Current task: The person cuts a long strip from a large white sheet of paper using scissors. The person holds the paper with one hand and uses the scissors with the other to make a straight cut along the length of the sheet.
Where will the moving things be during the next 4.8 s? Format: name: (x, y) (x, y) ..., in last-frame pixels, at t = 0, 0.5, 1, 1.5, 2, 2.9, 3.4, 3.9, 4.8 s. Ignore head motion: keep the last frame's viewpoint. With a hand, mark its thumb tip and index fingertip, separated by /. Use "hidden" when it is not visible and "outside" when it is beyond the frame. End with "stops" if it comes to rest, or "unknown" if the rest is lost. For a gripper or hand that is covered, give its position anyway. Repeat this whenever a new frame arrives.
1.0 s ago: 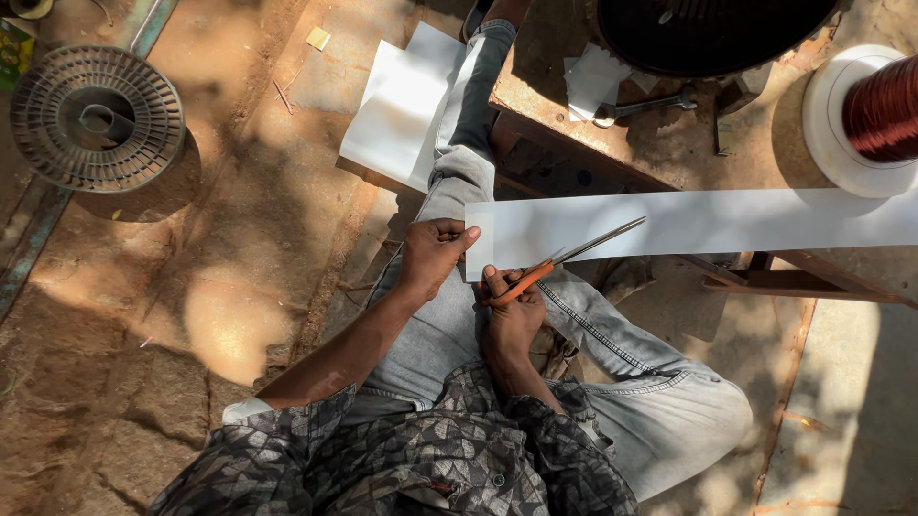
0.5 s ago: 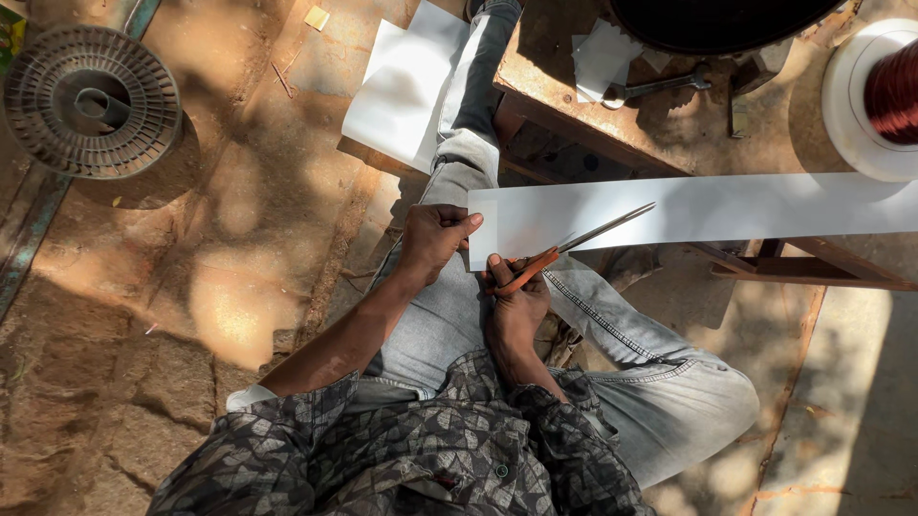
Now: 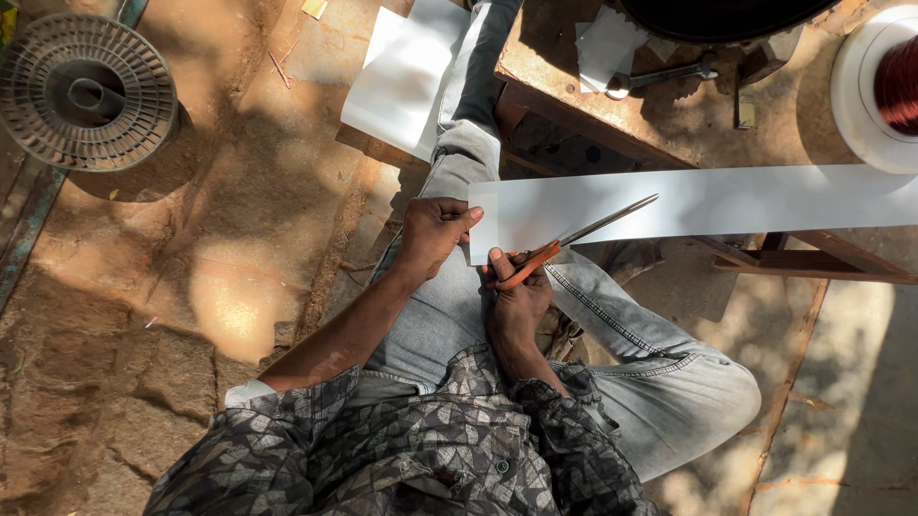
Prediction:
orange-handled scissors: (559, 245) (557, 246) (518, 340) (508, 301) (508, 299) stops
long white paper strip: (693, 202) (695, 205) (709, 200) (686, 186) (676, 180) (668, 179) (670, 181) (667, 181) (663, 173)
small white paper rectangle: (485, 229) (481, 229) (486, 231) (481, 230) (481, 228) (482, 229) (482, 225) (456, 233) (454, 220)
left hand: (481, 212)/(477, 215) (480, 211)/(474, 220) (481, 214)/(478, 219) (477, 211)/(477, 215) (476, 209)/(477, 211) (478, 211)/(477, 218) (474, 213)/(477, 211) (476, 216)/(478, 220) (491, 225)/(488, 195)
right hand: (497, 253)/(508, 258) (510, 262)/(512, 261) (519, 374)/(524, 397) (498, 332)/(500, 351) (496, 329)/(500, 349) (493, 327)/(496, 346) (494, 326)/(498, 346) (497, 329)/(510, 353) (498, 325)/(504, 345)

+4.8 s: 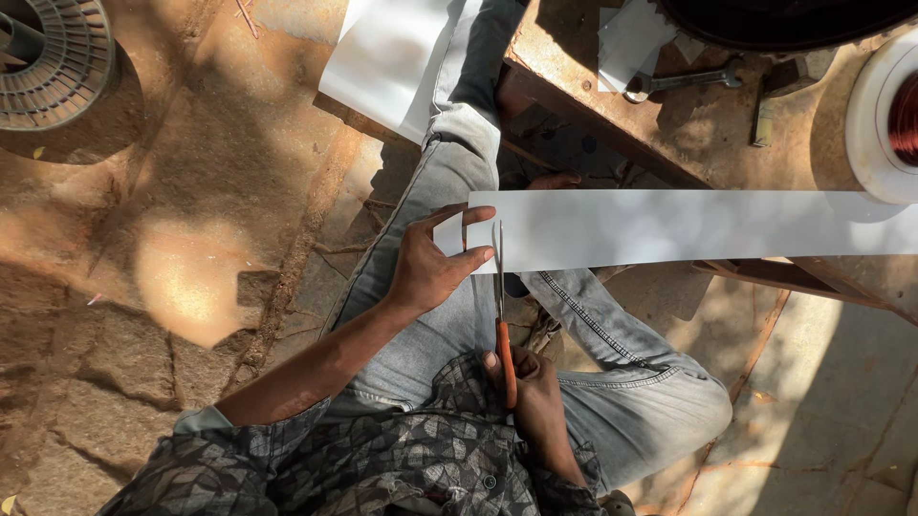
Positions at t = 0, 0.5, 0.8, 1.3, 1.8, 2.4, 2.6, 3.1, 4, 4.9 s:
orange-handled scissors: (502, 318) (504, 322) (503, 321) (504, 319) (506, 318) (506, 309) (506, 309) (506, 300) (510, 294) (512, 283)
long white paper strip: (694, 225) (692, 219) (692, 216) (692, 218) (692, 225) (694, 227) (695, 230) (698, 227) (705, 229) (731, 227)
small white paper rectangle: (449, 241) (447, 243) (445, 242) (446, 244) (449, 247) (450, 251) (450, 252) (453, 257) (455, 262) (459, 270)
left hand: (491, 251)/(491, 216) (491, 257)/(490, 219) (493, 256)/(490, 219) (493, 260)/(488, 221) (494, 262)/(490, 224) (493, 267)/(491, 230) (495, 270)/(490, 230) (496, 273)/(493, 233) (497, 282)/(494, 239) (501, 291)/(499, 249)
right hand: (485, 354)/(489, 372) (484, 358)/(493, 377) (482, 359)/(497, 383) (485, 358)/(488, 373) (485, 354)/(490, 373) (488, 345)/(489, 362) (485, 344)/(489, 365) (487, 336)/(491, 357) (490, 328)/(496, 351) (492, 320)/(498, 348)

